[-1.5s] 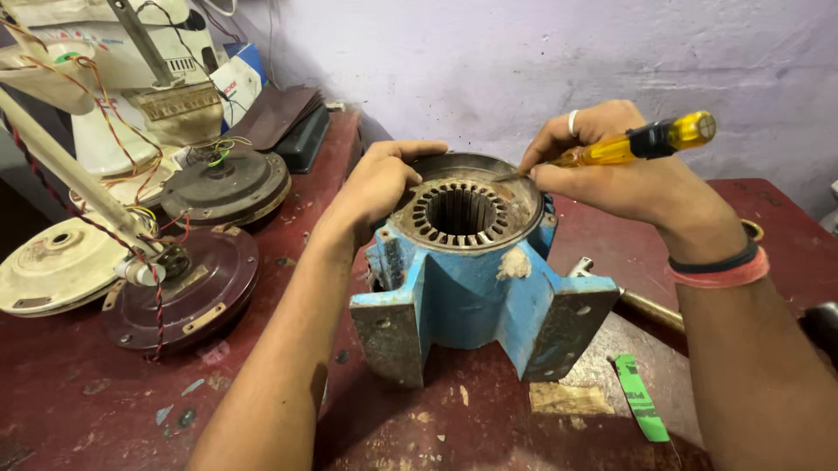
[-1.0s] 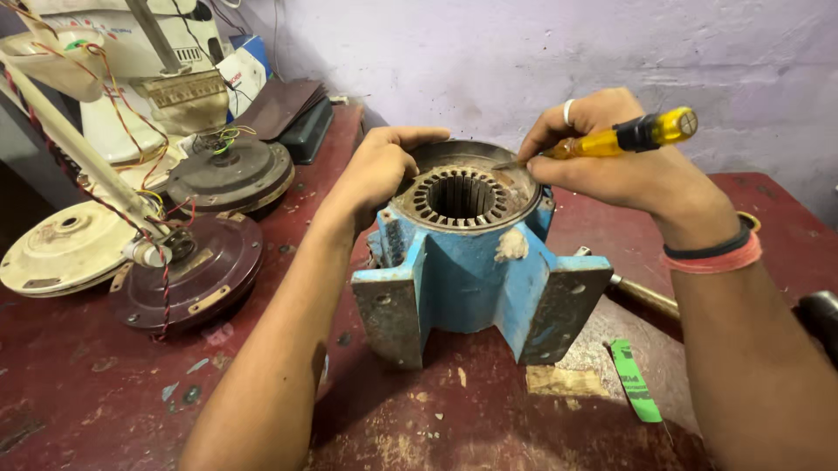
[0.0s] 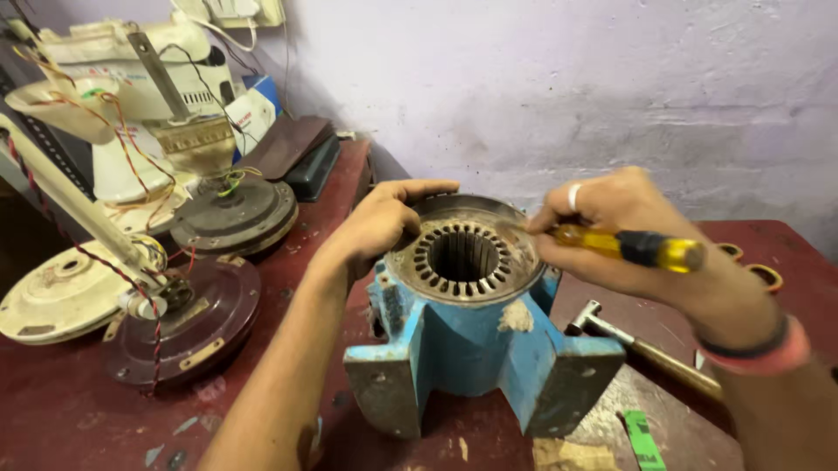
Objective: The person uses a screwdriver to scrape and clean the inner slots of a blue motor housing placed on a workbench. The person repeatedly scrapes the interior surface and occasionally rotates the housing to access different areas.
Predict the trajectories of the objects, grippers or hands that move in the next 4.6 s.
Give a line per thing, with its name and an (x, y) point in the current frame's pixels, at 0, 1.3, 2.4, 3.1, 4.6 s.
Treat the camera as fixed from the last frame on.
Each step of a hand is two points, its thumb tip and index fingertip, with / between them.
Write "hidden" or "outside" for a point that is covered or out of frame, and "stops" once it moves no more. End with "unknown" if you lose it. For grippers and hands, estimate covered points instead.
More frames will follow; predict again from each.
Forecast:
yellow-handled screwdriver: (600, 242) (575, 245) (613, 266) (617, 261) (597, 258)
right hand: (526, 243)/(520, 234) (530, 239)/(517, 227) (544, 246)/(539, 243) (546, 247)/(548, 244) (535, 243)/(534, 229)

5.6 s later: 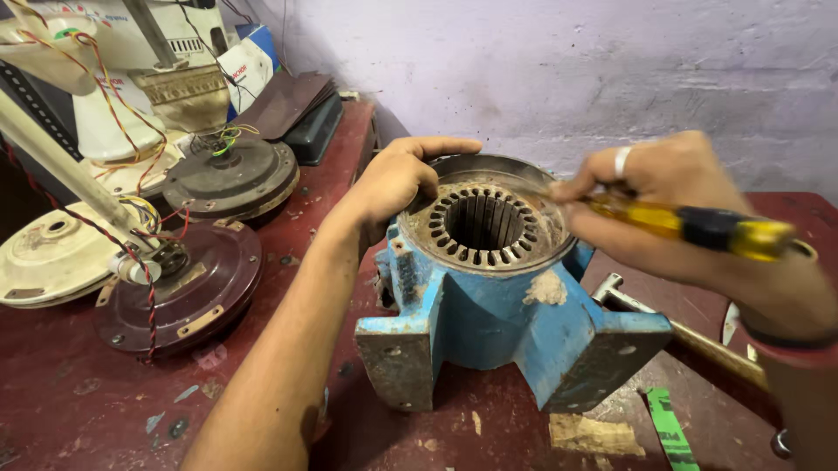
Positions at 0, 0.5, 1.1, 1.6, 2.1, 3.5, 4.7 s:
yellow-handled screwdriver: (651, 218) (647, 223) (642, 224) (669, 232) (638, 205) (650, 193) (657, 193)
left hand: (429, 193)/(476, 153) (425, 194)/(472, 155) (427, 196)/(474, 154) (426, 193)/(473, 152) (427, 193)/(474, 151) (432, 195)/(481, 150) (435, 220)/(472, 147)
right hand: (572, 212)/(571, 206) (571, 207)/(560, 193) (567, 205)/(564, 201) (572, 219)/(575, 215) (568, 196)/(558, 187) (580, 208)/(571, 191) (583, 205)/(574, 190)

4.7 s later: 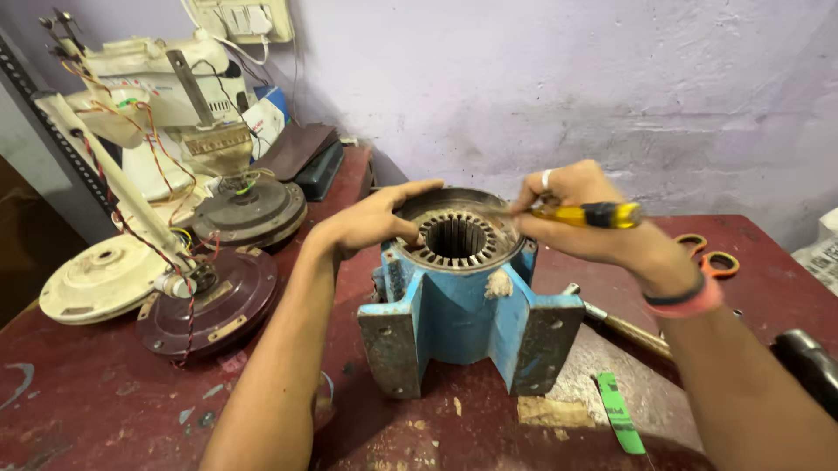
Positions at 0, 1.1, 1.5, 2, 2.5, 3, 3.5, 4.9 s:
yellow-handled screwdriver: (570, 215) (573, 200) (584, 201) (563, 225) (551, 217) (632, 156) (544, 140) (361, 292)
green sandpaper strip: (619, 412) (619, 412) (619, 412) (619, 412) (619, 412) (619, 412) (619, 412) (440, 211)
left hand: (416, 240)/(444, 185) (412, 226)/(445, 190) (410, 225)/(445, 188) (447, 258)/(458, 194) (419, 212)/(445, 192) (437, 198)/(457, 174) (412, 154)/(431, 175) (348, 298)/(342, 300)
right hand: (520, 224)/(515, 214) (519, 213)/(516, 208) (528, 214)/(523, 210) (513, 232)/(510, 221) (498, 221)/(498, 213) (543, 185)/(542, 181) (591, 238)/(600, 228) (462, 195)/(467, 191)

